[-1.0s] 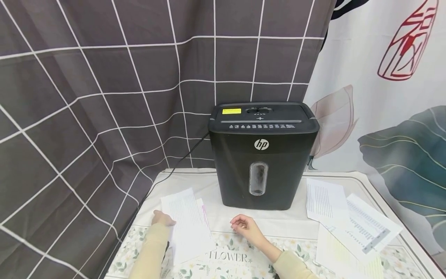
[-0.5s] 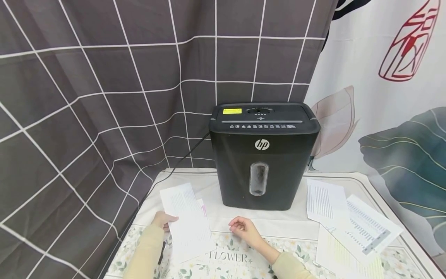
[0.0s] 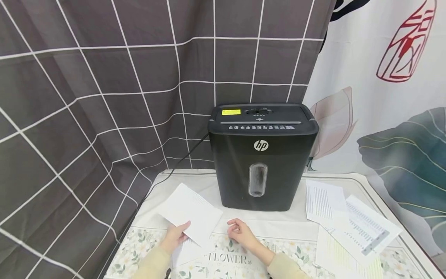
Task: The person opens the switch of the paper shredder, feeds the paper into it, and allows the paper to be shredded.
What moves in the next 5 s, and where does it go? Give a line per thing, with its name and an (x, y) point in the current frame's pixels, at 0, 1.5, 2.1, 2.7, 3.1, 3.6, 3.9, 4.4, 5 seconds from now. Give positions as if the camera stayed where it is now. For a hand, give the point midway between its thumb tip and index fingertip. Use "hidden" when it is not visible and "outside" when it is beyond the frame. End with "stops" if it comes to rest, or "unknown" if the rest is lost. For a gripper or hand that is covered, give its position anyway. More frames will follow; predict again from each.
printed sheet with thin pink edge mark: (190, 213) (216, 231) (231, 228) (242, 223) (247, 217) (251, 196) (252, 176) (254, 143) (259, 100)
left hand: (190, 223) (195, 227) (209, 226) (218, 223) (222, 221) (220, 200) (220, 176) (220, 142) (222, 100)
right hand: (230, 231) (244, 223) (257, 225) (272, 220) (281, 219) (290, 200) (293, 179) (300, 146) (305, 106)

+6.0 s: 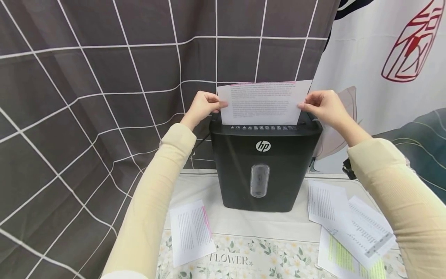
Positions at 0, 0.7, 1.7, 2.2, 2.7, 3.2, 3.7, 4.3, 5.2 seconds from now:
printed sheet with thin pink edge mark: (262, 104) (263, 109) (263, 115) (262, 121) hidden hidden hidden hidden hidden
left hand: (229, 105) (231, 112) (232, 116) (235, 116) (235, 112) (232, 109) (233, 112) (230, 131) (216, 179)
right hand: (306, 107) (306, 116) (302, 118) (300, 116) (301, 113) (304, 108) (307, 112) (298, 127) (277, 174)

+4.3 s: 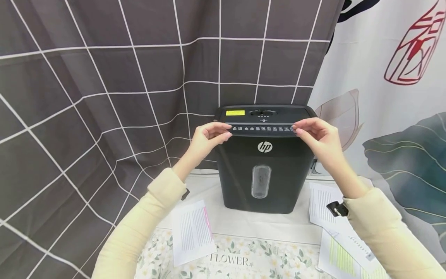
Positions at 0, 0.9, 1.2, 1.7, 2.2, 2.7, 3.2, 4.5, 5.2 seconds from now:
printed sheet with bold pink stripe: (193, 232) (193, 232) (193, 232) (193, 232) (193, 232) (193, 232) (195, 232) hidden (204, 218)
left hand: (233, 132) (217, 179) (210, 189) (197, 194) (194, 197) (195, 202) (189, 210) unknown
right hand: (300, 128) (279, 175) (264, 190) (242, 210) (233, 227) (234, 229) (235, 231) (237, 231) (242, 232)

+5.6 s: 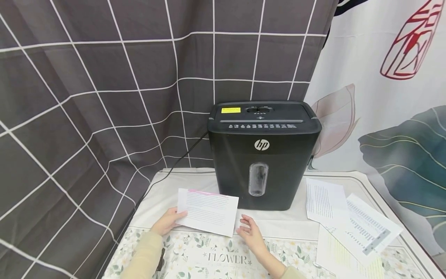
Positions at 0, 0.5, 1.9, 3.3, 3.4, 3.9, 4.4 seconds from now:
printed sheet with bold pink stripe: (206, 212) (219, 210) (241, 210) (259, 125) (260, 118) (261, 102) (260, 104)
left hand: (191, 211) (201, 209) (213, 219) (217, 134) (218, 128) (222, 108) (225, 109)
right hand: (242, 224) (244, 219) (276, 213) (308, 132) (309, 124) (305, 108) (303, 110)

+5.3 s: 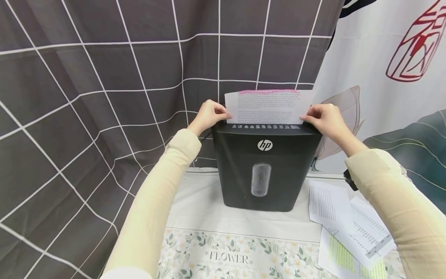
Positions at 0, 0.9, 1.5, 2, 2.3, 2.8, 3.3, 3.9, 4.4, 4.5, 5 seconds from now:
printed sheet with bold pink stripe: (267, 107) (267, 108) (267, 115) (266, 120) (267, 122) hidden hidden hidden hidden hidden hidden
left hand: (233, 115) (233, 119) (237, 118) (239, 118) (238, 118) (238, 117) (241, 115) (254, 144) (276, 189) (281, 197) (297, 220)
right hand: (309, 118) (307, 119) (306, 119) (302, 117) (302, 117) (303, 116) (311, 113) (342, 133) (352, 180) (353, 187) (357, 210)

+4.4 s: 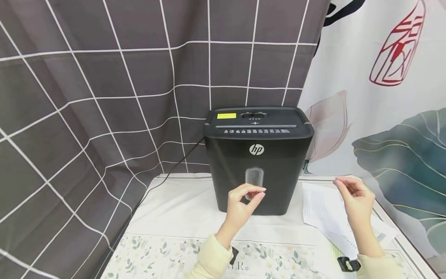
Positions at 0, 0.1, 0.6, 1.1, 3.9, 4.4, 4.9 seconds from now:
white sheet with printed paragraphs: (323, 206) (323, 206) (323, 206) (322, 207) (312, 225) (301, 228) (285, 223)
left hand: (267, 192) (273, 200) (290, 223) (304, 217) (286, 221) (273, 220) (257, 213)
right hand: (341, 181) (342, 187) (348, 210) (348, 214) (344, 232) (327, 232) unknown

